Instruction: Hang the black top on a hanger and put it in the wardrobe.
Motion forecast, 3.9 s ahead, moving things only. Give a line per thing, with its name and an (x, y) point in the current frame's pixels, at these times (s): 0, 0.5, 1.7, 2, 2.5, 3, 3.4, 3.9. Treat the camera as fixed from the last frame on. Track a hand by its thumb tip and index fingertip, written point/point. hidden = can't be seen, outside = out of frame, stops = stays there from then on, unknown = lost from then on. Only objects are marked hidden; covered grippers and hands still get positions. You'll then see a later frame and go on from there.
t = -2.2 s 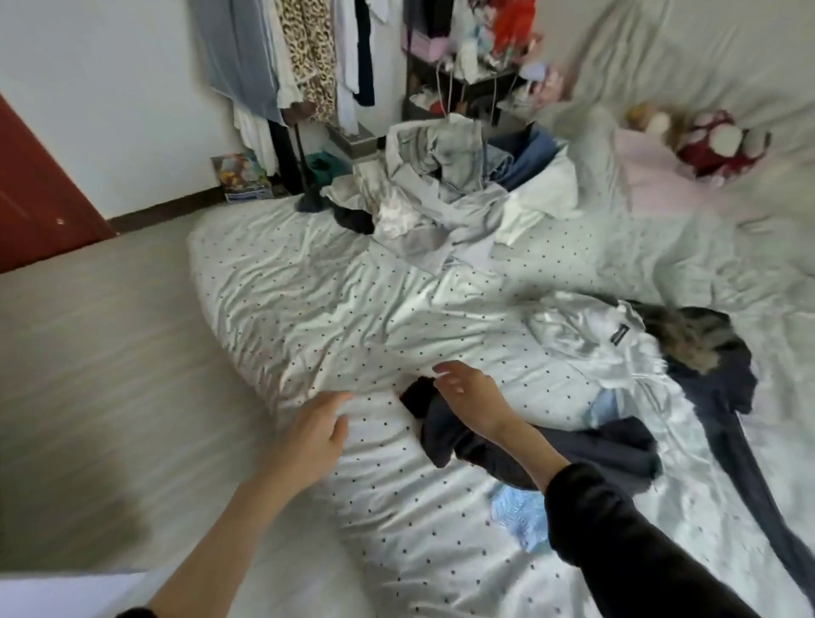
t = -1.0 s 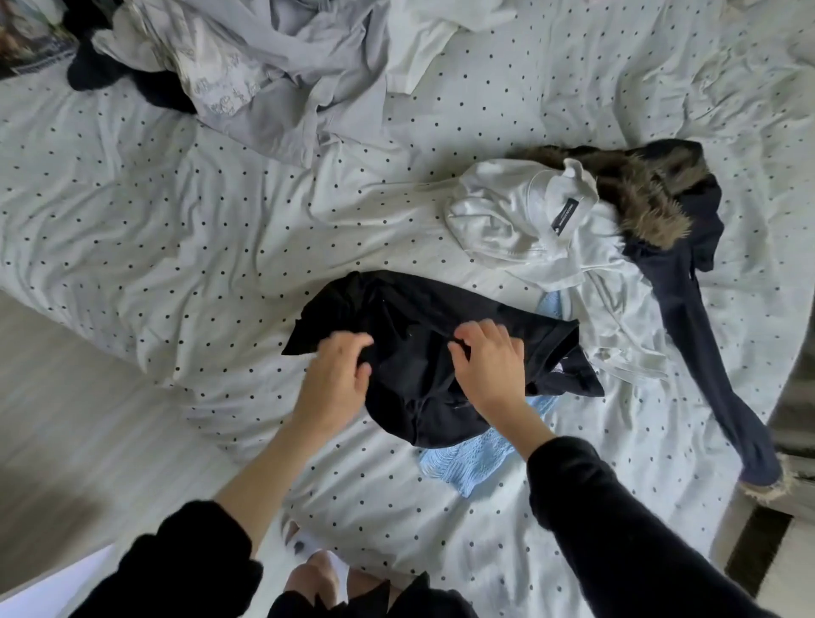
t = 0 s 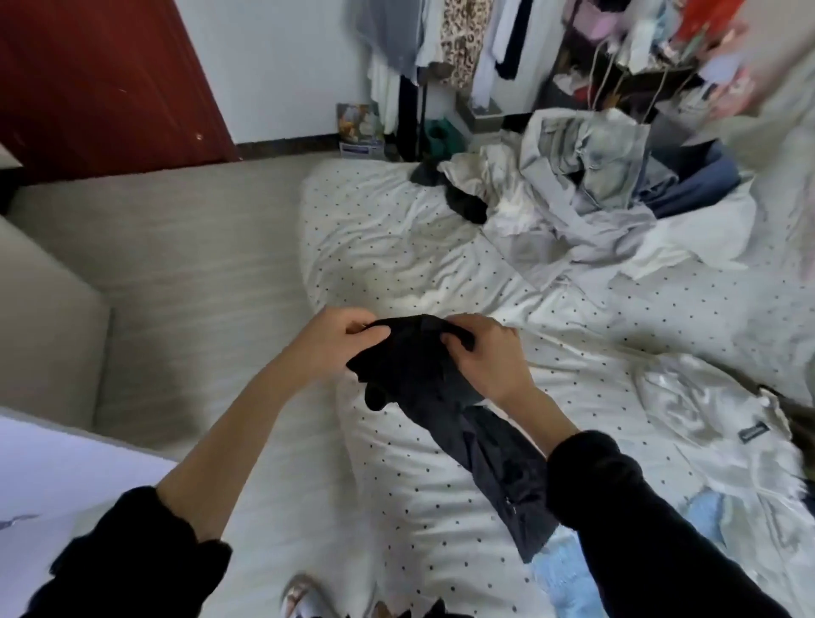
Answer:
black top: (439, 401) outside hidden hidden hidden hidden hidden hidden
left hand: (385, 330)/(375, 351) outside unknown
right hand: (445, 327)/(442, 315) outside outside outside unknown

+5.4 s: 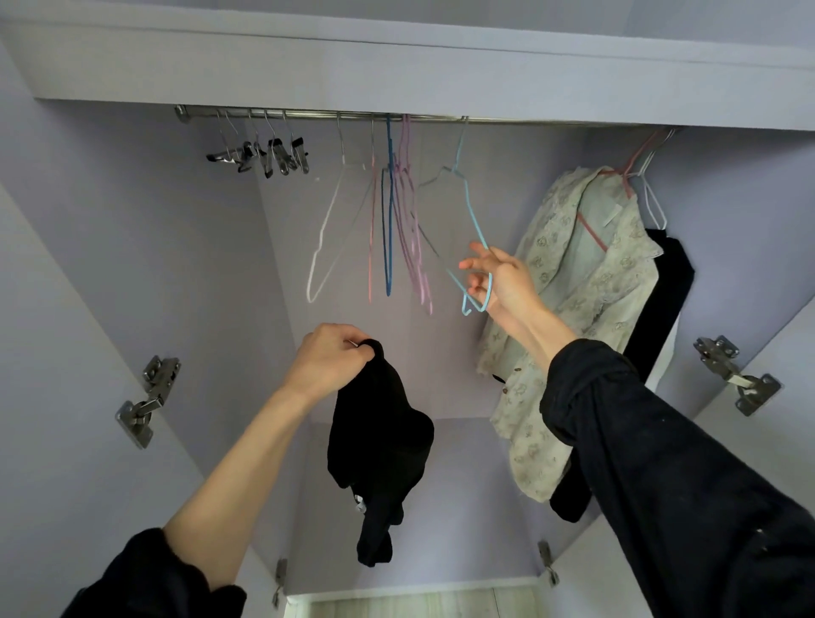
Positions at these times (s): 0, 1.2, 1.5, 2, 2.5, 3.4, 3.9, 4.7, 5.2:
black top: (379, 440) (406, 454) (399, 459) (373, 469) (390, 420) (421, 425) (445, 452) (436, 433) (531, 461)
light blue hanger: (463, 229) (533, 380) (530, 356) (542, 328) (436, 317) (501, 358) (473, 364) (465, 335) (541, 358)
left hand: (365, 350)/(379, 350) (392, 370)/(405, 367) (388, 379)/(401, 373) (389, 379)/(392, 377) (376, 328)/(383, 322) (335, 347)/(335, 339) (406, 383)/(406, 376) (383, 350)/(387, 350) (449, 368)/(458, 352)
right hand: (479, 257)/(468, 249) (570, 358)/(541, 365) (589, 360)/(568, 381) (582, 342)/(577, 376) (495, 333)/(495, 344) (485, 339)/(498, 375) (467, 369)/(459, 378) (508, 349)/(505, 338) (557, 369)/(545, 377)

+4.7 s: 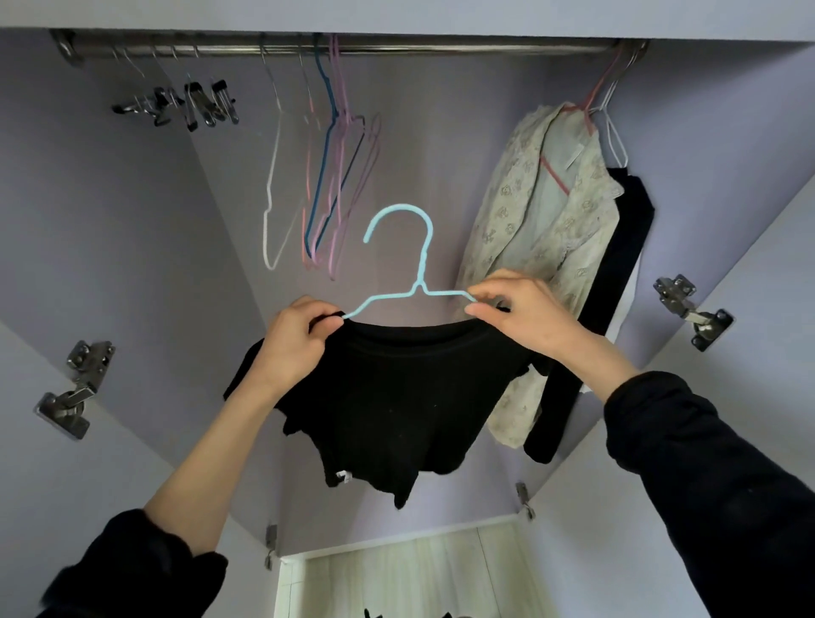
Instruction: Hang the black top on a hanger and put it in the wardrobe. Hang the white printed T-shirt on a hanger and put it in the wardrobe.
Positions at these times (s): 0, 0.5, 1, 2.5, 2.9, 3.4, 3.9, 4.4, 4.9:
black top: (401, 395) (496, 414) (530, 350) (538, 241) stops
light blue hanger: (418, 293) (498, 311) (557, 203) (601, 125) stops
left hand: (334, 316)/(340, 315) (407, 328)/(416, 312) (461, 160)/(522, 81) (502, 197)/(545, 114) (707, 460)/(733, 433) unknown
right hand: (465, 304)/(461, 293) (516, 321)/(504, 330) (551, 230)/(540, 215) (640, 193)/(627, 183) outside/(797, 482) unknown

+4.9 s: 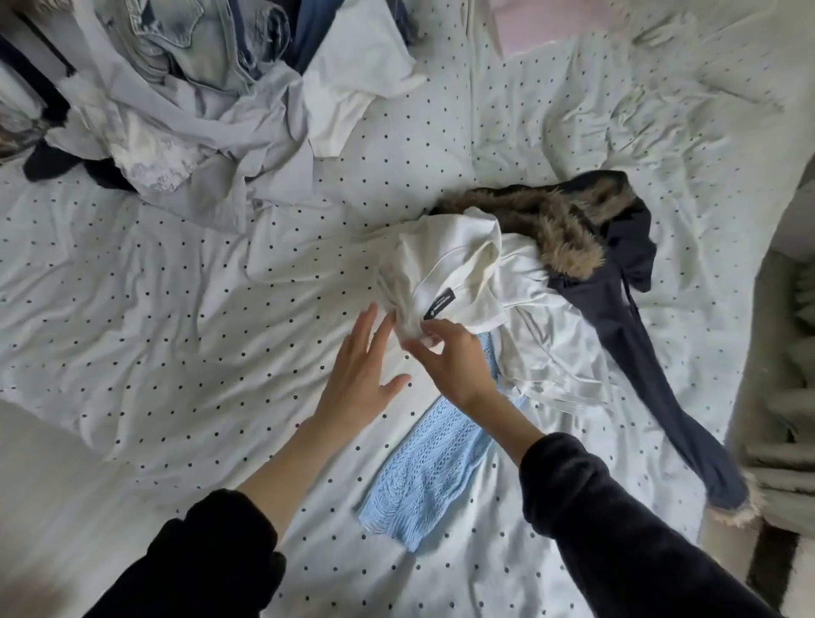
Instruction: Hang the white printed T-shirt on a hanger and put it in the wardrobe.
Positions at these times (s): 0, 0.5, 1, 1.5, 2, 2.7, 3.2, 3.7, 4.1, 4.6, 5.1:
white printed T-shirt: (478, 293) (394, 339) outside hidden hidden hidden hidden hidden hidden hidden hidden
left hand: (404, 370)/(388, 308) (234, 307)/(249, 297) outside unknown
right hand: (404, 338)/(414, 339) (407, 348)/(413, 272) outside unknown

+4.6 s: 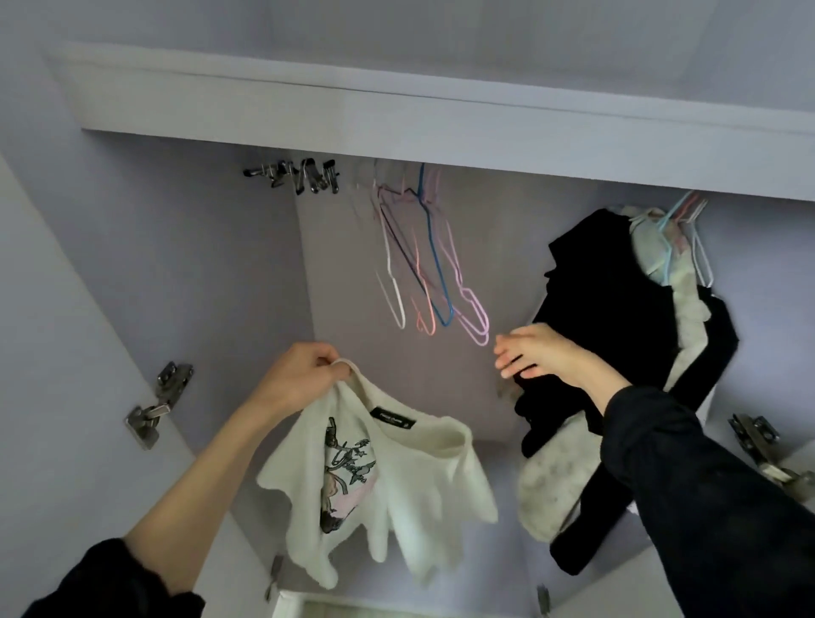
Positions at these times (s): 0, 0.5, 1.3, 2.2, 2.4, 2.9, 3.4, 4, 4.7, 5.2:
white printed T-shirt: (376, 478) (328, 479) (417, 473) (410, 489) (409, 481) (425, 499) (459, 493) (456, 467) (469, 473) (475, 475)
pink hanger: (458, 274) (450, 270) (516, 262) (526, 395) (527, 387) (589, 360) (486, 386) (482, 351) (502, 397) (503, 395)
left hand: (351, 367)/(345, 376) (330, 362)/(329, 369) (392, 378)/(393, 384) (386, 384)/(399, 378) (384, 402)/(399, 395) (401, 392)/(405, 393) (438, 382)/(448, 383) (439, 366)/(450, 365) (355, 387)/(372, 385) (386, 389)/(388, 390)
right hand: (494, 340)/(493, 353) (453, 307)/(442, 297) (512, 285)/(518, 298) (547, 367)/(545, 393) (565, 389)/(573, 406) (584, 388)/(613, 426) (523, 408)/(547, 427) (507, 379)/(519, 397) (519, 384)/(541, 409) (504, 378)/(526, 399)

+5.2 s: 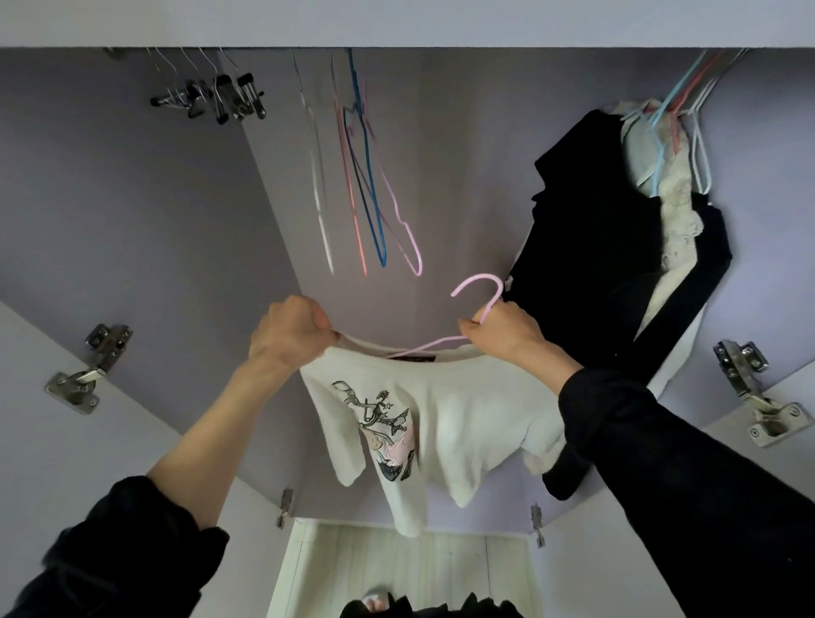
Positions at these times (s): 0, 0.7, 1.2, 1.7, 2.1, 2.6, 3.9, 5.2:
white printed T-shirt: (427, 420) (397, 428) (379, 417) (375, 399) (387, 399) (382, 424) (600, 476) (562, 300)
pink hanger: (458, 336) (426, 307) (383, 270) (357, 272) (335, 277) (403, 316) (584, 291) (621, 159)
left hand: (329, 338)/(329, 338) (357, 331)/(362, 330) (308, 305)/(312, 299) (287, 313)/(290, 308) (270, 330)/(278, 332) (323, 339)/(331, 341) (453, 277)/(521, 227) (442, 122)/outside
right hand: (465, 317)/(485, 339) (420, 286)/(435, 318) (494, 310)/(491, 313) (504, 315)/(498, 304) (509, 283)/(498, 275) (462, 330)/(461, 300) (577, 310)/(553, 290) (612, 134)/(606, 118)

